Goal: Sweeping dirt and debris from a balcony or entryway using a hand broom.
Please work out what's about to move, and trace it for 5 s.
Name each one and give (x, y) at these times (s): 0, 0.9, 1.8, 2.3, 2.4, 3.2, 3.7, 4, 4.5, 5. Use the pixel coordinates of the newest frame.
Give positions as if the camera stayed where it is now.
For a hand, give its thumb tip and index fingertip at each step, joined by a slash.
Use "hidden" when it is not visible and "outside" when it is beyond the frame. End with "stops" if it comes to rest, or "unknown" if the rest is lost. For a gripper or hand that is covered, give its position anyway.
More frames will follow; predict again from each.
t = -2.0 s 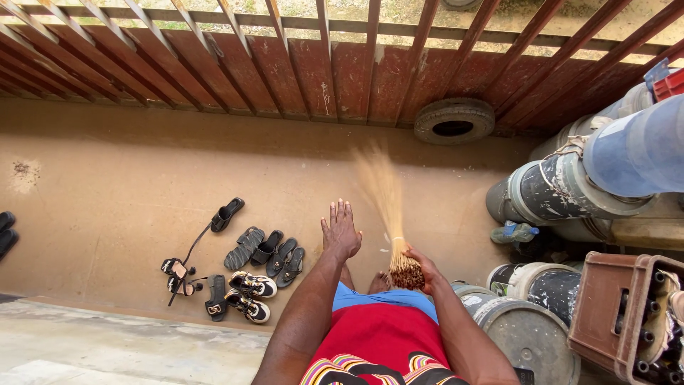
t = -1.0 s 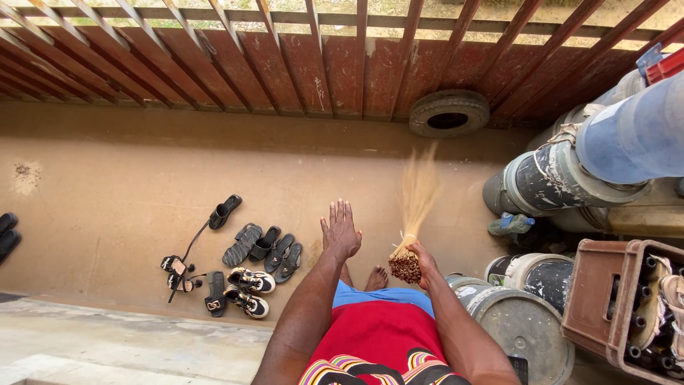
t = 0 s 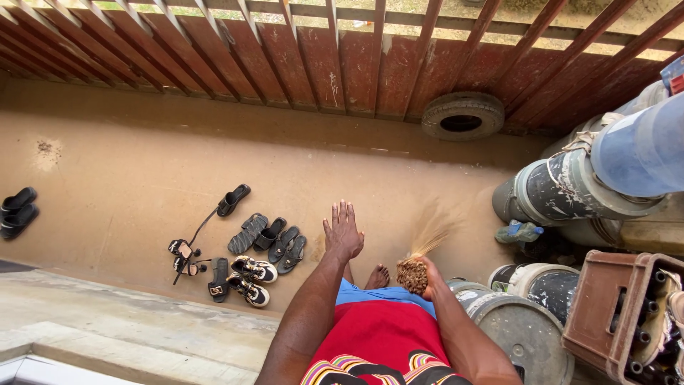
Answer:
straw hand broom: (421, 249) (392, 257) (376, 258) (421, 253) (416, 265) (408, 279) (413, 264) (402, 276) (412, 260) (382, 260)
left hand: (363, 234)/(348, 203) (359, 233)/(344, 201) (353, 231)/(341, 199) (355, 232)/(348, 198) (356, 232)/(350, 198) (378, 240)/(382, 205) (392, 245)/(401, 211) (400, 248)/(413, 215) (403, 247)/(418, 215) (404, 242)/(419, 210)
right hand: (416, 255)/(400, 261) (397, 263)/(385, 270) (384, 269)/(375, 277) (413, 265)/(409, 262) (407, 272)/(392, 273) (404, 284)/(387, 279) (405, 282)/(413, 274) (394, 285)/(384, 277) (402, 275)/(412, 270) (380, 276)/(380, 266)

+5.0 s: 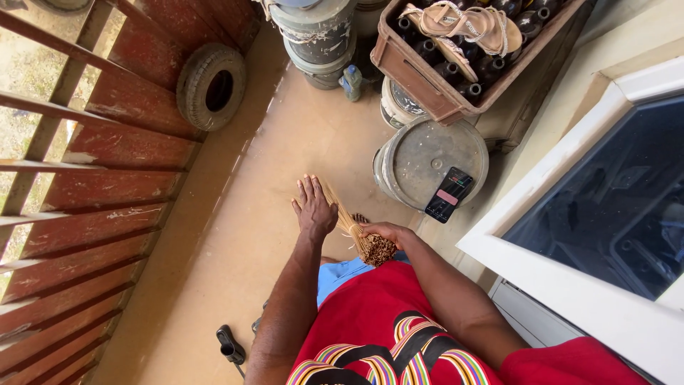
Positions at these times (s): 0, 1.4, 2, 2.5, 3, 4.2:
straw hand broom: (351, 225) (352, 209) (352, 188) (336, 218) (333, 219) (337, 180)
left hand: (336, 203)/(312, 176) (327, 196)/(302, 168) (327, 197)/(304, 169) (327, 198)/(306, 168) (316, 199)/(292, 171) (310, 192)/(283, 169)
right hand: (362, 234)/(357, 227) (357, 221)/(350, 228) (353, 208)/(360, 194) (345, 229)/(344, 215) (337, 231)/(332, 235) (347, 193)/(350, 180)

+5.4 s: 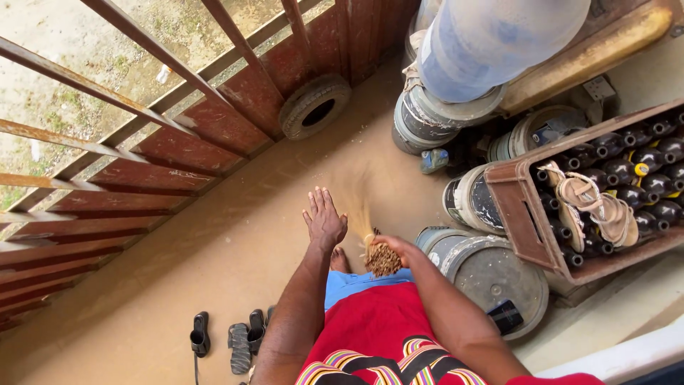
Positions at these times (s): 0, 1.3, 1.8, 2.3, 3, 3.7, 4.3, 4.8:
straw hand broom: (367, 232) (382, 198) (358, 244) (385, 215) (363, 218) (344, 242) (351, 267) (389, 231)
left hand: (345, 215)/(322, 189) (340, 221)/(313, 200) (331, 227)/(304, 207) (327, 232)/(299, 214) (320, 241)/(293, 221) (314, 249)/(290, 226) (328, 247)/(305, 222) (340, 244)/(317, 218)
right hand: (372, 241)/(364, 250) (393, 212)/(390, 204) (368, 248)/(360, 250) (389, 225)/(384, 237) (373, 234)/(367, 227) (357, 258)/(354, 247) (358, 270)/(355, 278) (393, 245)/(388, 243)

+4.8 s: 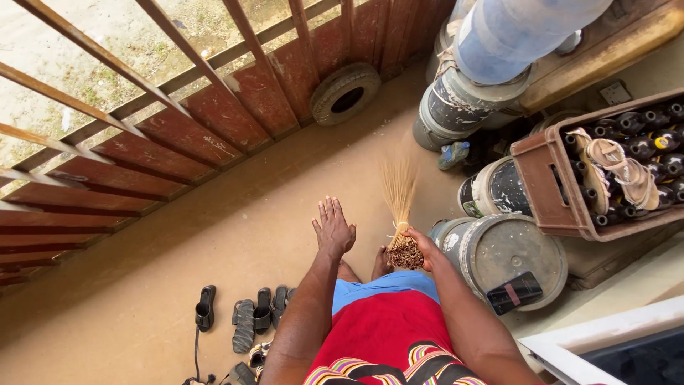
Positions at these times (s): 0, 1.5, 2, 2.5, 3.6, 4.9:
straw hand broom: (401, 218) (410, 221) (380, 244) (383, 247) (350, 249) (347, 266)
left hand: (353, 225)/(332, 198) (377, 221)/(361, 191) (373, 223)/(361, 190) (366, 227)/(356, 194) (355, 233)/(352, 198) (368, 237)/(367, 202)
right hand: (404, 231)/(399, 230) (414, 237)/(413, 230) (388, 252)/(378, 260) (382, 255)/(369, 259) (357, 262)/(349, 254) (351, 275)/(355, 268)

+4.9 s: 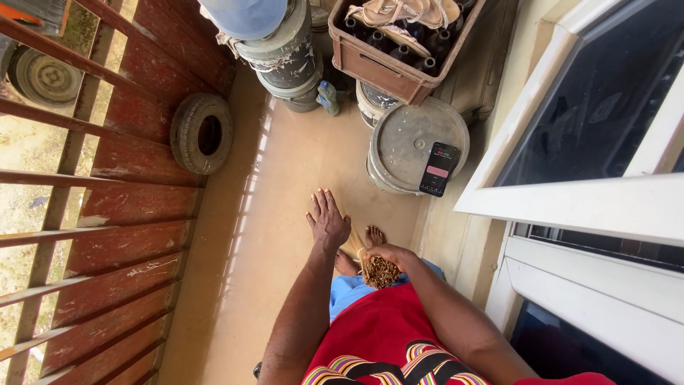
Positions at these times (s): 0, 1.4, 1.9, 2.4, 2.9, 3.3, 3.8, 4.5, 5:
straw hand broom: (359, 249) (372, 211) (361, 220) (359, 245) (367, 224) (359, 224) (355, 245) (364, 246) (378, 208)
left hand: (348, 216)/(325, 190) (358, 210)/(334, 184) (361, 210)/(338, 183) (360, 209)/(338, 181) (354, 207)/(331, 180) (351, 207)/(329, 179) (350, 210)/(327, 185) (347, 212)/(322, 189) (348, 212)/(321, 191)
right hand: (366, 255)/(368, 245) (373, 231)/(375, 221) (366, 240)/(368, 223) (367, 258)/(372, 235) (367, 246)/(376, 231) (365, 249)/(366, 232) (362, 262)/(370, 242) (371, 261)/(374, 244) (378, 232)/(385, 215)

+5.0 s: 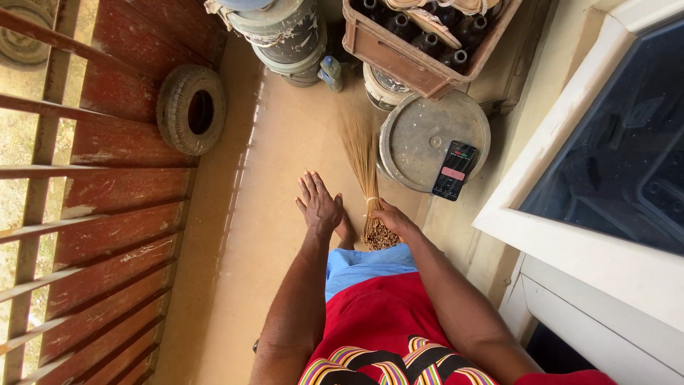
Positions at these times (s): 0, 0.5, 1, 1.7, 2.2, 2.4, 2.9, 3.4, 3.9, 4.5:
straw hand broom: (370, 190) (356, 216) (372, 210) (383, 200) (364, 204) (376, 189) (363, 220) (372, 222) (371, 186) (370, 200)
left hand: (340, 196)/(311, 172) (338, 196)/(308, 175) (344, 195)/(312, 178) (348, 201)/(317, 185) (347, 204)/(315, 188) (347, 205)/(315, 188) (345, 204)/(314, 185) (346, 204)/(314, 186) (345, 200)/(313, 184) (351, 191)/(318, 175)
right hand: (370, 215)/(377, 198) (370, 228)/(366, 216) (379, 224)/(372, 224) (386, 218)/(380, 220) (380, 218)/(375, 204) (381, 206)/(377, 196) (378, 229)/(372, 219) (378, 232)/(374, 236) (382, 199)/(379, 189) (387, 204)/(381, 199)

